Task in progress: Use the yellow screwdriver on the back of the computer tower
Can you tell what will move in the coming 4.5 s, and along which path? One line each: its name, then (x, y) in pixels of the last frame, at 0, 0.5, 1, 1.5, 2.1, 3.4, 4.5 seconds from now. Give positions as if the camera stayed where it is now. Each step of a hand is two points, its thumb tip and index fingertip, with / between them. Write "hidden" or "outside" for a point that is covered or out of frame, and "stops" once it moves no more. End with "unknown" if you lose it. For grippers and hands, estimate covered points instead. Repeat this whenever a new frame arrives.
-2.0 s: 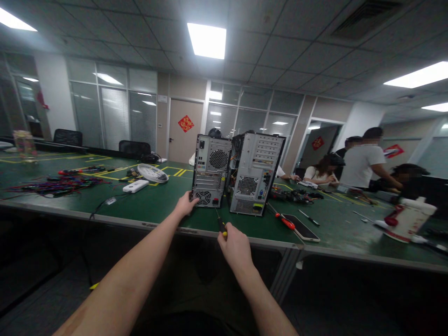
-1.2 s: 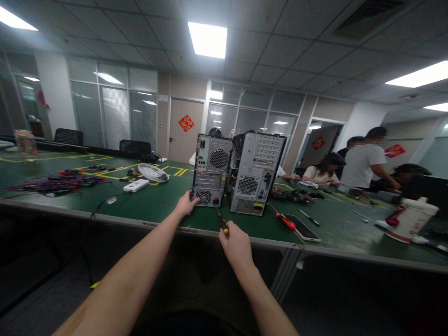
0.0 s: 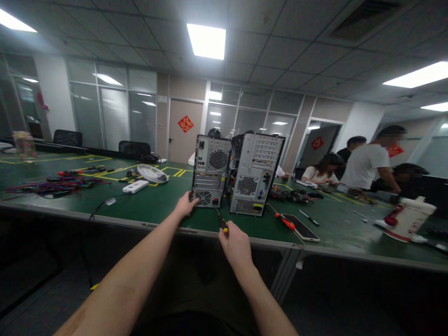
right hand: (223, 229)/(223, 230) (223, 228)/(223, 227) (224, 226)/(224, 228) (224, 226)/(224, 227) (225, 225)/(225, 227) (225, 224)/(224, 227) (228, 226)/(224, 220)

